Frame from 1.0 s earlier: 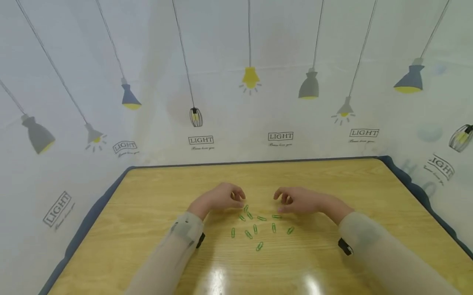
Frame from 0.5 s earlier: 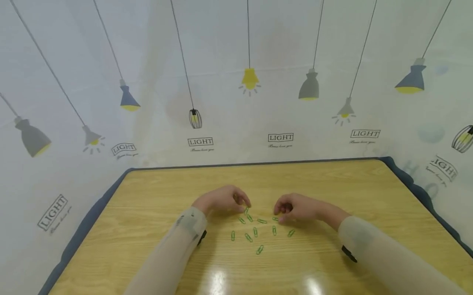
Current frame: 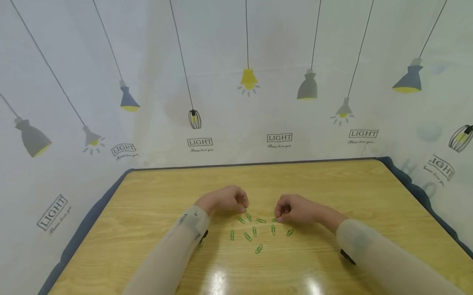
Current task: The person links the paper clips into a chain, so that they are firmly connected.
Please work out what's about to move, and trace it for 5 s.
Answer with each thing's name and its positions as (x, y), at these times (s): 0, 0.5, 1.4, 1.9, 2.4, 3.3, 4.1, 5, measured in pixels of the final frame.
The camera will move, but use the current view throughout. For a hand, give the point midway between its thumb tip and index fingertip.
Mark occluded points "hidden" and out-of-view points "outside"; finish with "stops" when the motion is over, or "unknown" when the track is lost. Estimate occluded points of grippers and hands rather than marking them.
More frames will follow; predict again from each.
green paper clip: (245, 210) (243, 209) (241, 196) (253, 188) (261, 191) (262, 190) (260, 189) (257, 194)
green paper clip: (275, 220) (276, 215) (279, 198) (271, 183) (270, 184) (264, 187) (265, 186) (266, 191)
left hand: (245, 206) (243, 205) (243, 191) (250, 185) (258, 188) (259, 185) (256, 185) (266, 189)
right hand: (276, 215) (276, 213) (276, 196) (272, 182) (273, 178) (266, 185) (270, 187) (269, 192)

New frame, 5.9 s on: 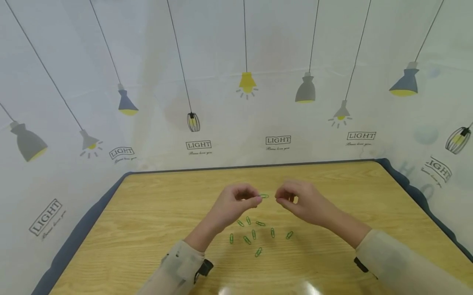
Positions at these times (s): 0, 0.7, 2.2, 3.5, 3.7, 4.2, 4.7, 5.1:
green paper clip: (289, 235) (288, 236) (273, 184) (265, 194) (266, 193) (267, 188) (265, 191) (265, 194)
right hand: (275, 199) (286, 232) (274, 183) (267, 192) (268, 191) (271, 188) (268, 191) (268, 193)

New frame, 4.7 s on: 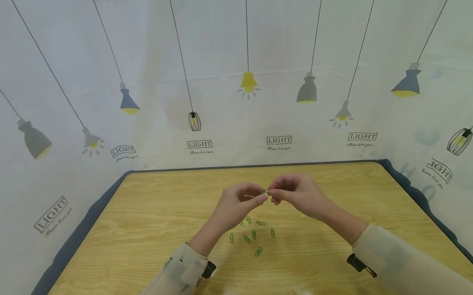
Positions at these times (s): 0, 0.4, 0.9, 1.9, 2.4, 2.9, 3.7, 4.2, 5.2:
green paper clip: hidden (257, 207) (249, 207) (246, 210) (245, 209) (247, 211) hidden hidden hidden
green paper clip: (266, 191) (265, 193) (260, 193) (258, 196) (256, 195) (257, 196) (256, 192) (256, 193) (257, 199)
green paper clip: (273, 233) (273, 233) (273, 233) (272, 232) (273, 231) (273, 213) (260, 190) (260, 193) (261, 195)
left hand: (266, 192) (263, 192) (257, 192) (255, 194) (253, 194) (254, 195) (254, 192) (255, 192) (260, 200)
right hand: (269, 191) (269, 192) (268, 199) (271, 226) (273, 228) (272, 210) (262, 190) (263, 192) (263, 194)

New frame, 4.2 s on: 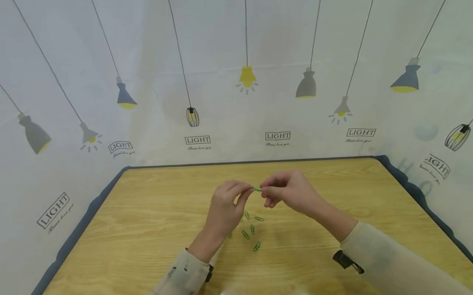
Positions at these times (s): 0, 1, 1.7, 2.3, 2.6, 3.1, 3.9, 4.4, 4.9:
green paper clip: (259, 189) (259, 191) (257, 192) (250, 189) (249, 190) (250, 189) (252, 190) stops
right hand: (261, 189) (262, 190) (260, 191) (259, 192) (256, 200) (257, 214) stops

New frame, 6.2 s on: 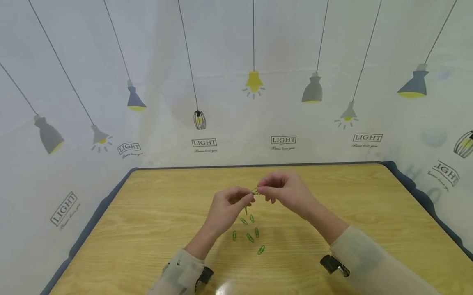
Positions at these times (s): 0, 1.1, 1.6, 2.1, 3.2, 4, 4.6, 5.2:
green paper clip: (256, 190) (262, 192) (263, 191) (267, 186) (263, 190) (255, 190) (252, 190) (252, 192)
green paper clip: (256, 233) (256, 233) (256, 233) (256, 233) (256, 233) (256, 233) (258, 231) (263, 210)
right hand: (258, 187) (265, 188) (267, 188) (270, 185) (265, 188) (255, 217) (260, 229) (262, 209)

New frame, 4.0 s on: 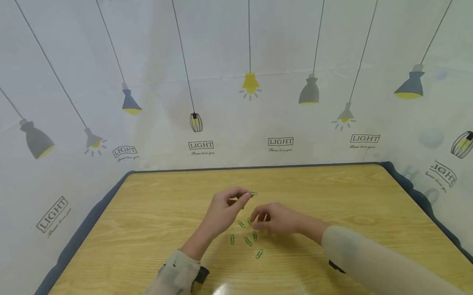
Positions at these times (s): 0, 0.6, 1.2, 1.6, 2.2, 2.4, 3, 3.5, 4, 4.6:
green paper clip: (255, 237) (256, 235) (260, 213) (258, 188) (257, 186) (255, 188) (260, 191) stops
right hand: (253, 220) (258, 233) (260, 212) (258, 186) (260, 184) (257, 185) (261, 187) (262, 189) (261, 189) (260, 192)

